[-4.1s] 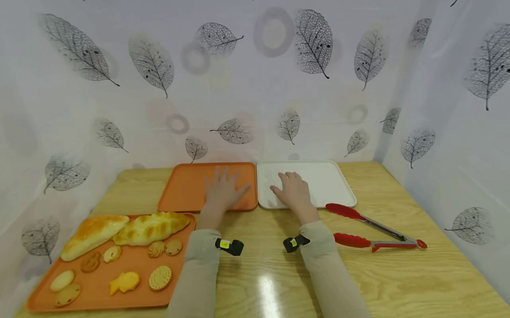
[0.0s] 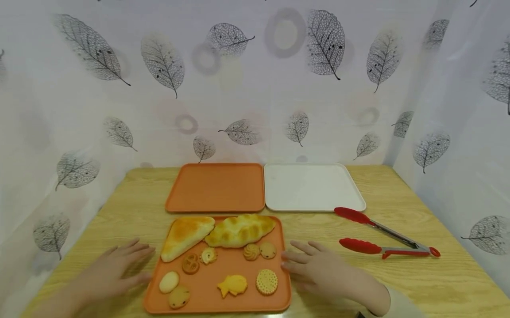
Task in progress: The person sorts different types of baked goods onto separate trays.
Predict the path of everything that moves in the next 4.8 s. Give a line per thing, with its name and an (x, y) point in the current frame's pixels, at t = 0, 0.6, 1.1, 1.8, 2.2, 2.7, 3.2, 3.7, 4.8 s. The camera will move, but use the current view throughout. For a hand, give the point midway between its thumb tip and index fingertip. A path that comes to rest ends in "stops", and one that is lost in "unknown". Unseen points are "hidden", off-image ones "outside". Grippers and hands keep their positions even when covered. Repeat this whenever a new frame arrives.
orange serving tray: (221, 263) (247, 262) (251, 260) (252, 261) (252, 261) (252, 261) (252, 261) (252, 261) (263, 259)
red-tipped metal tongs: (385, 238) (385, 238) (385, 238) (385, 238) (385, 238) (386, 239) (385, 239) (386, 235) (353, 219)
long ridged bread: (240, 231) (262, 227) (271, 225) stops
triangular bread: (186, 235) (211, 231) (222, 227) stops
small chocolate chip cookie: (268, 251) (292, 246) (302, 243) stops
swirl cookie: (252, 252) (276, 248) (286, 244) stops
left hand: (153, 262) (186, 259) (191, 256) stops
right hand: (286, 277) (311, 274) (320, 254) (370, 225) (386, 234) (390, 243) (391, 241) (390, 237) (356, 220)

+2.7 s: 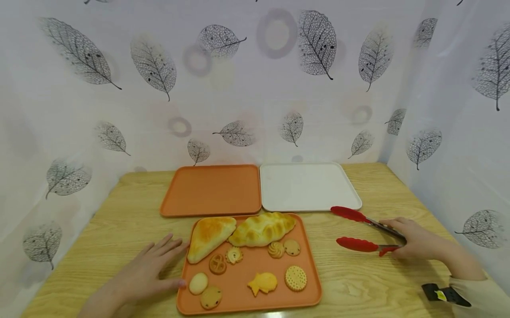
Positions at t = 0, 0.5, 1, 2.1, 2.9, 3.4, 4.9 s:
orange serving tray: (248, 263) (248, 263) (248, 263) (260, 261) stops
red-tipped metal tongs: (381, 237) (380, 237) (381, 233) (349, 218) (330, 213) (324, 212) (330, 203)
long ridged bread: (262, 229) (262, 229) (262, 229) (262, 229) (262, 229) (273, 228) (278, 218)
right hand: (385, 240) (387, 238) (385, 234) (351, 219) (333, 214) (327, 213) (334, 206)

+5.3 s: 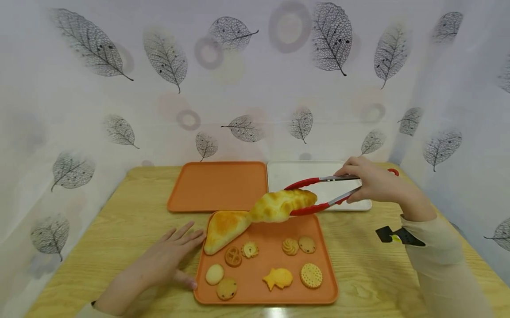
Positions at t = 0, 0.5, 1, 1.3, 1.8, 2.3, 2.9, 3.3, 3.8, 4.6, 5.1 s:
red-tipped metal tongs: (338, 190) (322, 168) (295, 162) (282, 165) (275, 166) (275, 165) (280, 171) (282, 187) (278, 202) (272, 207) (277, 207)
long ridged bread: (283, 205) (266, 181) (247, 171) (241, 174) (236, 172) stops
right hand: (340, 192) (323, 169) (297, 162) (284, 166) (276, 166) (276, 165) (283, 171) (289, 186) (283, 202) (274, 207) (278, 208)

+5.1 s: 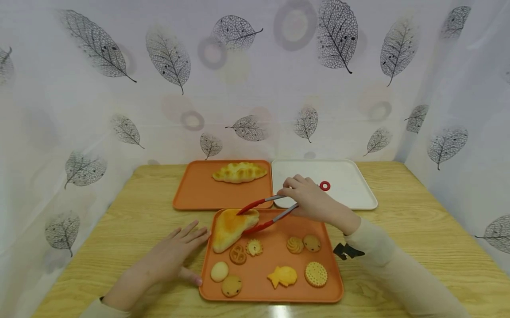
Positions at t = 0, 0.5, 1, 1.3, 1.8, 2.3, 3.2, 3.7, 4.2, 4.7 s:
red-tipped metal tongs: (281, 206) (290, 199) (289, 184) (281, 177) (263, 173) (247, 174) (237, 176) (246, 177) (270, 179) (301, 191)
triangular bread: (233, 227) (242, 217) (241, 197) (234, 189) (219, 186) (206, 188) (199, 189) stops
right hand: (283, 207) (292, 200) (294, 185) (284, 179) (264, 175) (249, 175) (241, 178) (248, 178) (273, 180) (307, 192)

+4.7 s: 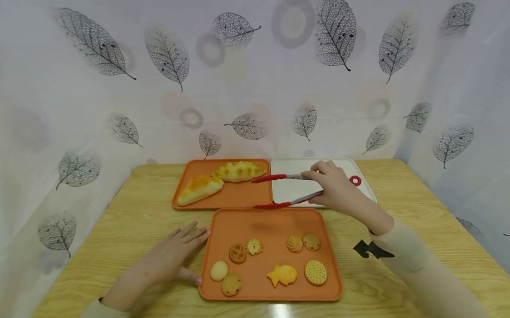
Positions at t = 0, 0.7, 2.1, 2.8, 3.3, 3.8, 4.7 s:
red-tipped metal tongs: (299, 188) (345, 222) (361, 238) (366, 229) (375, 210) (378, 191) (379, 178)
small chocolate chip cookie: (312, 242) (312, 242) (312, 241) (316, 230) (325, 203) (334, 184) (343, 170)
right hand: (305, 189) (349, 226) (364, 243) (371, 234) (379, 215) (382, 195) (383, 180)

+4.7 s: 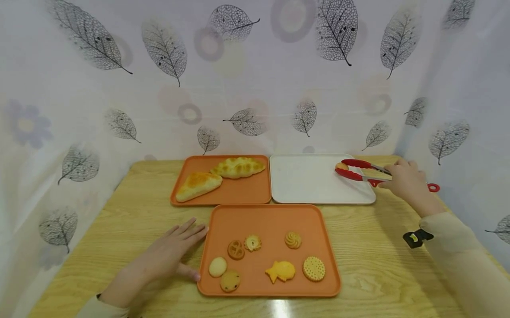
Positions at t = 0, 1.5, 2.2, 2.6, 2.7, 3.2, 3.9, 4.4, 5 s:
red-tipped metal tongs: (379, 175) (380, 171) (381, 183) (374, 198) (371, 202) (355, 229) (346, 240) (350, 235) (373, 213)
swirl cookie: (292, 239) (292, 239) (292, 239) (292, 239) (292, 239) (292, 239) (293, 239) (297, 233) (319, 202)
right hand: (382, 178) (383, 173) (383, 188) (374, 203) (375, 208) (356, 233) (347, 244) (353, 239) (376, 219)

